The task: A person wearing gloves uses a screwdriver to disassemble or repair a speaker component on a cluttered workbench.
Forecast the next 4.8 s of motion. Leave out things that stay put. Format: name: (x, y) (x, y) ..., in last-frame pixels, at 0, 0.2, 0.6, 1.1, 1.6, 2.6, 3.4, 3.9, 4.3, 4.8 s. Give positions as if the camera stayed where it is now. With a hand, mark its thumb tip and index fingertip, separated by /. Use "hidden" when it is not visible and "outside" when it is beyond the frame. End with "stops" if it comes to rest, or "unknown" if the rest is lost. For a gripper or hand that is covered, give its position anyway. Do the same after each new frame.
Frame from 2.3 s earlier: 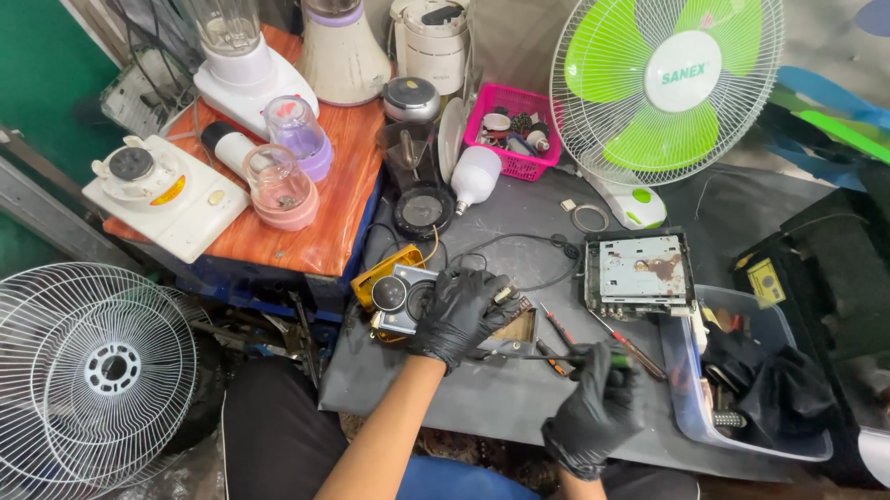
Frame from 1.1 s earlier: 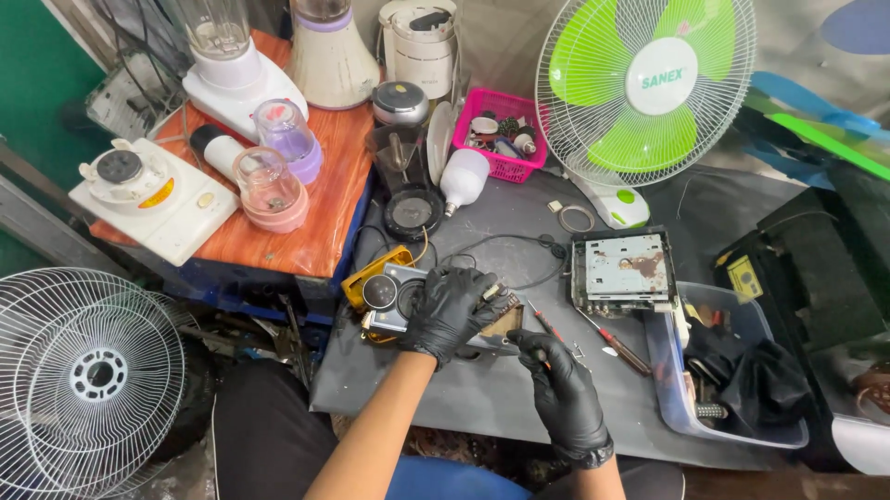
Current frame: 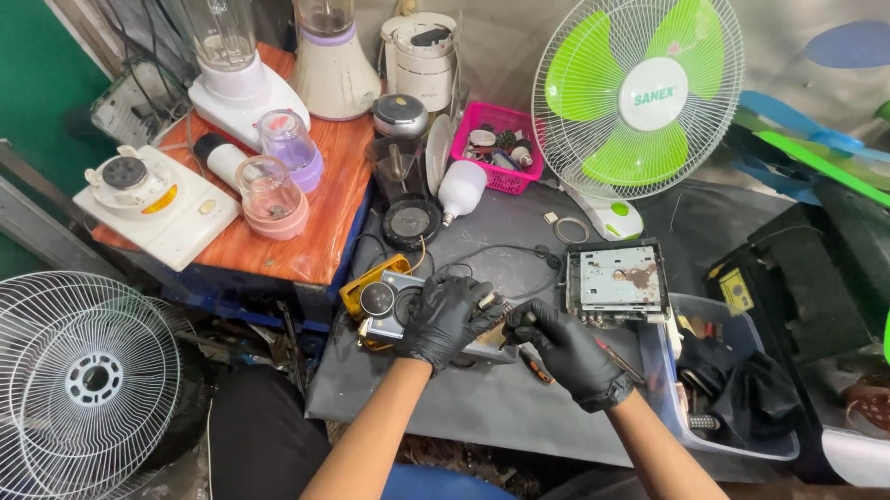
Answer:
green-handled screwdriver: (520, 322) (519, 320) (521, 319) (556, 315) (558, 310) (532, 325) (633, 302) (548, 345) (522, 362) (530, 340)
left hand: (499, 314)/(489, 290) (499, 314)/(488, 288) (500, 314)/(489, 290) (512, 312)/(496, 301) (507, 320)/(497, 299) (508, 322)/(503, 294) (507, 326)/(493, 292) (499, 330)/(493, 293) (473, 323)/(494, 291) (500, 328)/(493, 292)
right hand: (516, 325)/(512, 328) (514, 322)/(511, 321) (516, 317)/(509, 312) (558, 320)/(556, 309) (555, 313)/(555, 309) (522, 329)/(520, 330) (640, 302)/(654, 296) (551, 346)/(541, 344) (525, 368)/(515, 354) (534, 340)/(524, 334)

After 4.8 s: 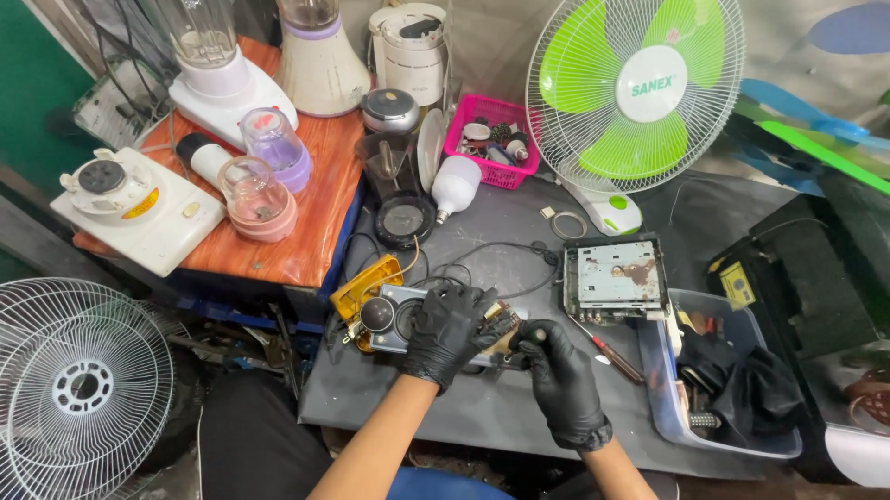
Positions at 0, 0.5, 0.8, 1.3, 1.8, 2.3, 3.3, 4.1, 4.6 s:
green-handled screwdriver: (528, 342) (618, 309) (555, 345) (562, 360) (540, 348) (544, 346) (446, 364) (474, 338) (461, 353)
left hand: (498, 327)/(491, 291) (505, 327)/(491, 291) (502, 331)/(493, 291) (508, 329)/(494, 292) (491, 339)/(478, 284) (407, 354)/(410, 270) (394, 338)/(395, 279) stops
right hand: (533, 342)/(522, 335) (633, 303)/(628, 295) (559, 342)/(553, 342) (571, 359)/(564, 355) (562, 341)/(553, 335) (563, 333)/(556, 326) (451, 370)/(442, 347) (477, 339)/(473, 334) (467, 357)/(461, 347)

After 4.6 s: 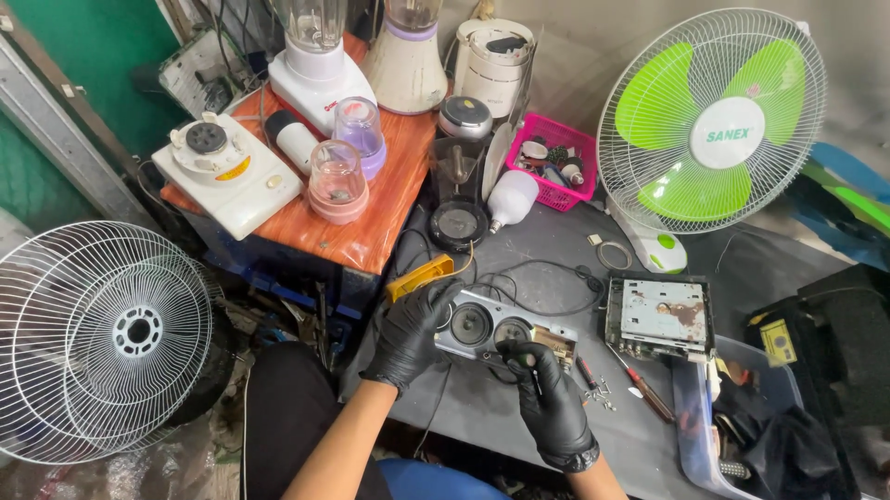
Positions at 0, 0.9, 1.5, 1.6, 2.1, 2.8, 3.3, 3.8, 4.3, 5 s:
green-handled screwdriver: (517, 358) (515, 364) (487, 378) (488, 375) (519, 338) (536, 329) (512, 351) (504, 362) (515, 362) (517, 346)
left hand: (447, 337)/(461, 283) (446, 347)/(460, 283) (430, 321)/(459, 283) (439, 318)/(461, 282) (449, 344)/(461, 283) (445, 337)/(459, 284) (453, 346)/(460, 284) (457, 336)/(461, 283) (454, 340)/(461, 282) (444, 333)/(460, 283)
right hand: (524, 363)/(518, 352) (522, 370)/(513, 356) (496, 385)/(477, 364) (501, 383)/(478, 362) (521, 336)/(514, 337) (538, 331)/(533, 327) (518, 353)/(507, 343) (511, 368)/(497, 353) (523, 366)/(512, 355) (519, 348)/(514, 342)

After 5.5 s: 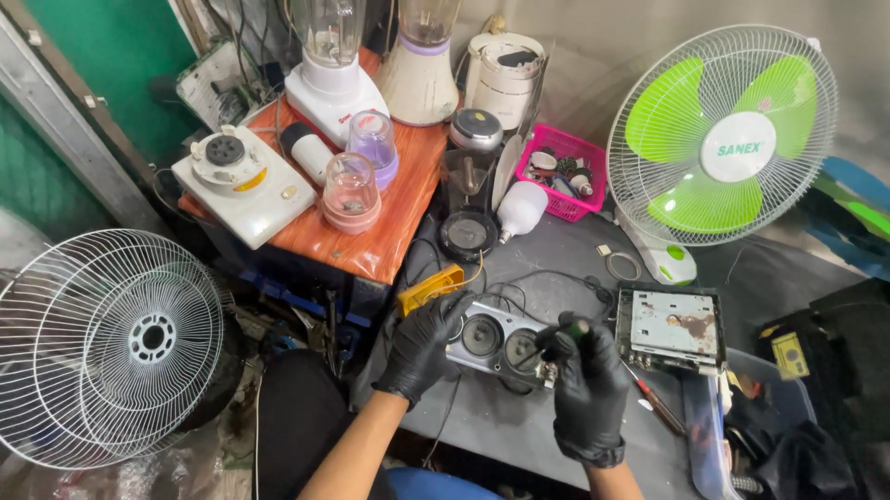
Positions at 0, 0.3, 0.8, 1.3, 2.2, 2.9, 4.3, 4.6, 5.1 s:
green-handled screwdriver: (559, 339) (532, 339) (493, 349) (483, 353) (453, 349) (488, 303) (463, 352) (450, 365) (489, 329)
left hand: (452, 368)/(471, 295) (451, 356)/(469, 288) (452, 342)/(471, 290) (445, 344)/(472, 292) (458, 351)/(471, 292) (454, 346)/(474, 292) (461, 351)/(474, 292) (458, 355)/(474, 292) (451, 340)/(475, 294)
right hand: (571, 336)/(563, 329) (539, 335)/(528, 332) (494, 349)/(485, 346) (486, 358)/(476, 352) (459, 355)/(441, 339) (493, 303)/(485, 301) (467, 357)/(456, 345) (455, 368)/(439, 353) (494, 327)/(487, 329)

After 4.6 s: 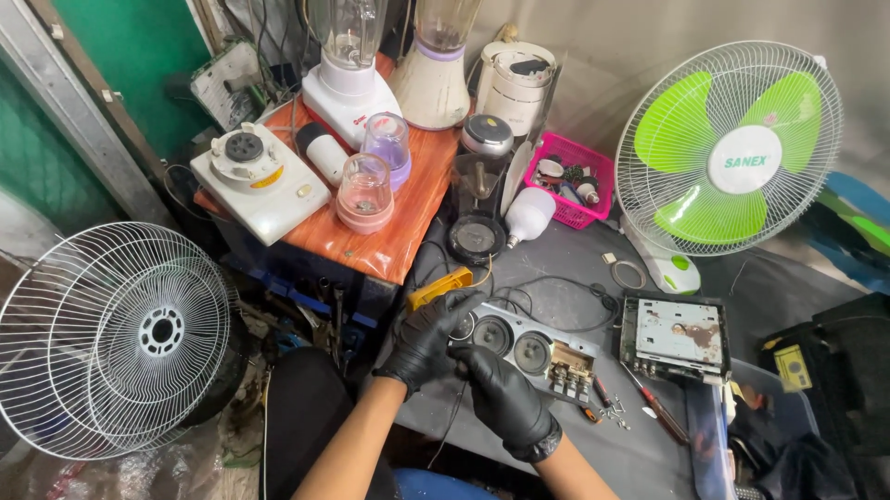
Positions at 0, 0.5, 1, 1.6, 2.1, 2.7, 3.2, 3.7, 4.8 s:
green-handled screwdriver: (460, 364) (502, 327) (486, 335) (470, 349) (499, 329) (469, 345) (493, 331) (469, 345) (478, 336)
left hand: (466, 355)/(485, 293) (459, 340)/(486, 295) (460, 341)/(483, 295) (469, 346)/(484, 293) (449, 339)/(483, 294) (457, 336)/(484, 293) (454, 336)/(483, 295) (456, 336)/(483, 294) (442, 335)/(484, 294)
right hand: (465, 367)/(450, 352) (508, 326)/(500, 328) (492, 334)/(478, 329) (475, 355)/(461, 343) (507, 328)/(493, 328) (475, 351)/(461, 338) (496, 331)/(484, 331) (473, 349)/(458, 340) (477, 340)/(468, 333)

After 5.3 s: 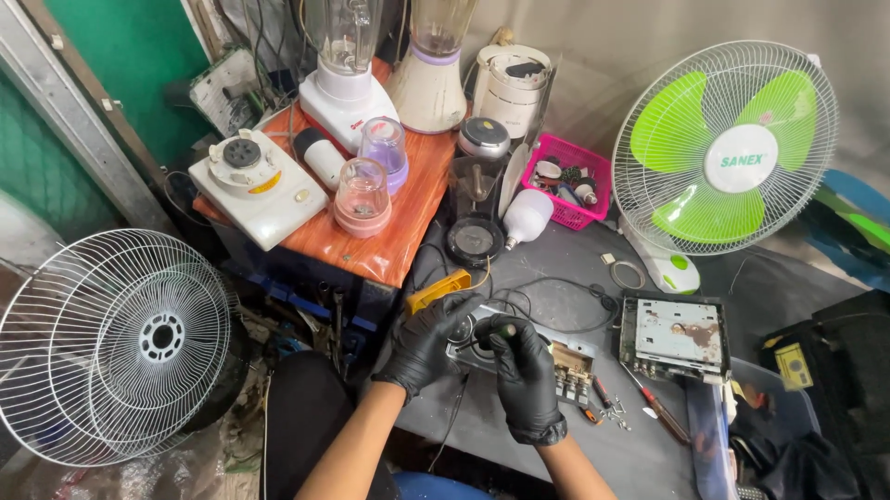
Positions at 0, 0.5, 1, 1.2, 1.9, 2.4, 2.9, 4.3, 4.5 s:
green-handled screwdriver: (496, 333) (466, 353) (484, 336) (491, 339) (473, 346) (545, 322) (617, 372) stops
silver speaker unit: (515, 346) (517, 346) (515, 344) (514, 346) (514, 345) (512, 349) (517, 350) (535, 360) (535, 360)
left hand: (461, 345)/(482, 297) (454, 337)/(483, 295) (444, 338)/(481, 299) (442, 336)/(481, 296) (456, 334)/(483, 295) (447, 346)/(481, 299) (454, 355)/(488, 292) (499, 383)/(486, 299) (506, 376)/(489, 299)
right hand: (497, 332)/(485, 332) (468, 359)/(456, 339) (484, 338)/(475, 335) (493, 341)/(482, 336) (477, 351)/(469, 339) (545, 329)/(545, 314) (592, 367)/(600, 363) (606, 370)/(608, 398) (603, 370)/(595, 379)

